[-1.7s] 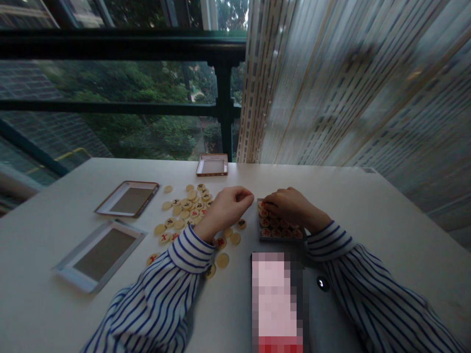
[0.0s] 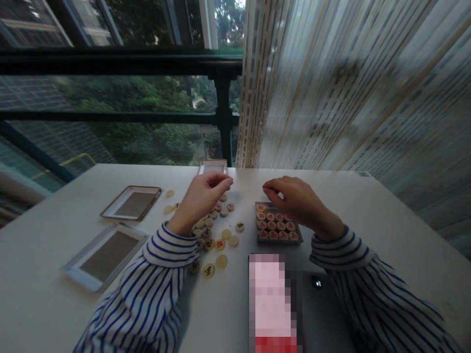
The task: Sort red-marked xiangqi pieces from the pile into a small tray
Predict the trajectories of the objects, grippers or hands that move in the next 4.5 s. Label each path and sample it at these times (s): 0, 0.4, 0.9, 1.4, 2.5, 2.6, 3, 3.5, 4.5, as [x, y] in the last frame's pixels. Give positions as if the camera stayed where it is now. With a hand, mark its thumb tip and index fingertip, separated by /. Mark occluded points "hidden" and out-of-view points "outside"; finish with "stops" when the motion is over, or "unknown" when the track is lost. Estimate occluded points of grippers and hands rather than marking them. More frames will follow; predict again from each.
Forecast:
left hand: [233, 180]/[233, 182] [236, 181]/[233, 184] [210, 201]/[210, 205] [193, 207]/[194, 205] [193, 206]/[197, 201] [193, 201]/[198, 196] [190, 167]/[194, 166] [191, 196]/[194, 194] [189, 194]/[192, 191]
right hand: [268, 190]/[263, 190] [265, 192]/[261, 193] [265, 191]/[259, 190] [264, 188]/[260, 186] [253, 202]/[247, 200] [250, 204]/[244, 201] [245, 199]/[240, 197] [238, 202]/[237, 200] [230, 206]/[230, 201]

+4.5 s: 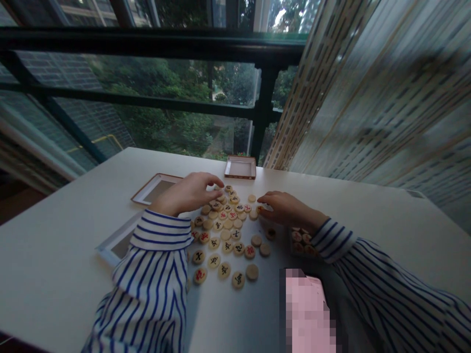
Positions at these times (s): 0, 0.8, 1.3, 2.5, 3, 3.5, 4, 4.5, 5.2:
round wooden xiangqi piece with red character: [260, 210] [264, 208] [264, 207] [291, 213] [297, 214] [302, 210] [298, 209] [298, 213] [305, 212]
left hand: [223, 192]/[224, 189] [231, 193]/[231, 187] [230, 188]/[231, 184] [283, 201]/[283, 203] [297, 215]/[296, 213] [300, 208]/[297, 209] [299, 207]/[299, 206] [296, 210]/[293, 207] [290, 209]/[286, 205]
right hand: [260, 210]/[258, 204] [264, 211]/[260, 208] [265, 209]/[263, 207] [289, 220]/[291, 210] [293, 224]/[292, 214] [310, 217]/[299, 207] [303, 218]/[294, 205] [299, 220]/[293, 208] [306, 218]/[304, 212]

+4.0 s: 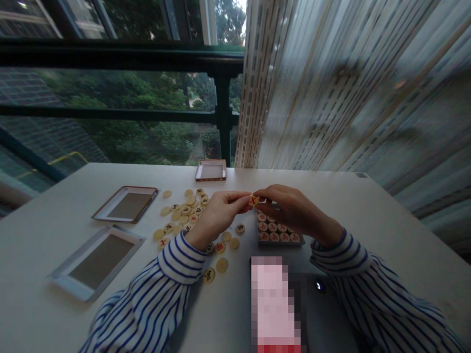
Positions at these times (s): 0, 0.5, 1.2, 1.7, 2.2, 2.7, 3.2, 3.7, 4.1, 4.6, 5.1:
round wooden xiangqi piece with red character: [254, 200] [256, 204] [268, 203] [271, 206] [272, 208] [271, 208] stops
left hand: [254, 199]/[257, 197] [254, 201]/[253, 200] [251, 202]/[249, 199] [251, 204]/[251, 202] [251, 207]/[252, 205] [252, 207]/[253, 206] [252, 208]/[253, 206] [251, 207]/[253, 206] [251, 207]/[251, 205] [250, 206]/[250, 204] [245, 202]/[245, 199]
right hand: [259, 207]/[253, 197] [258, 211]/[253, 201] [269, 208]/[268, 204] [272, 211]/[273, 208] [271, 210]/[274, 207] [273, 210]/[274, 208] [274, 209]/[274, 209] stops

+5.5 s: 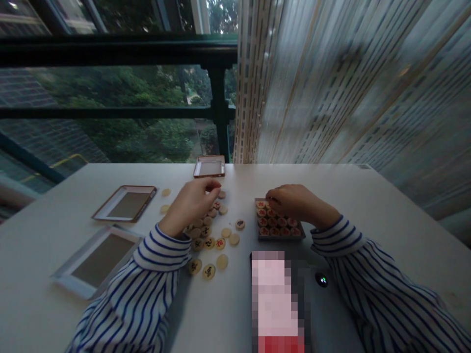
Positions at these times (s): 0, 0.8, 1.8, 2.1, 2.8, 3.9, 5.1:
round wooden xiangqi piece with red character: [216, 206] hidden [224, 197] [227, 193] [249, 190] [263, 190] [262, 191]
left hand: [219, 189]/[221, 189] [218, 203]/[222, 198] [225, 196]/[228, 186] [229, 195]/[231, 183] [250, 193]/[251, 180] [263, 195]/[257, 185] [262, 190]/[262, 189]
right hand: [271, 201]/[270, 202] [263, 207]/[261, 208] [264, 207]/[261, 207] [264, 204]/[260, 202] [275, 192]/[274, 196] [266, 189]/[268, 188] [264, 198]/[260, 189]

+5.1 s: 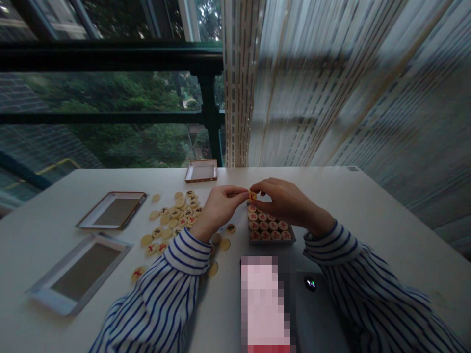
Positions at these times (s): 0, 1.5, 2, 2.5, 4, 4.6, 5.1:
round wooden xiangqi piece with red character: [252, 195] [271, 205] [271, 206] stops
right hand: [253, 202]/[250, 193] [272, 205]/[274, 205] [272, 205]/[274, 207] [272, 206]/[273, 208] [275, 207]/[272, 209] [276, 206]/[272, 208] [280, 214]/[269, 214]

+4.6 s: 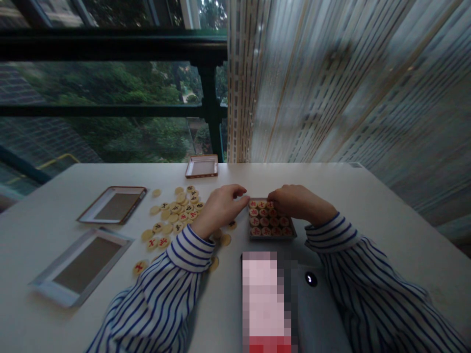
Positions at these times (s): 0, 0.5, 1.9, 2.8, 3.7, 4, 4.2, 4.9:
left hand: [249, 196]/[247, 192] [249, 197]/[246, 193] [249, 197]/[247, 193] [227, 172]/[227, 169] [164, 183]/[168, 181] [145, 199]/[151, 196] [150, 199]/[157, 196] [154, 207]/[160, 201]
right hand: [278, 202]/[273, 204] [281, 210]/[271, 210] [276, 212]/[272, 212] [271, 186]/[268, 186] [248, 208]/[246, 208] [245, 212]/[244, 214] [241, 210]/[240, 212] [199, 209]/[202, 205]

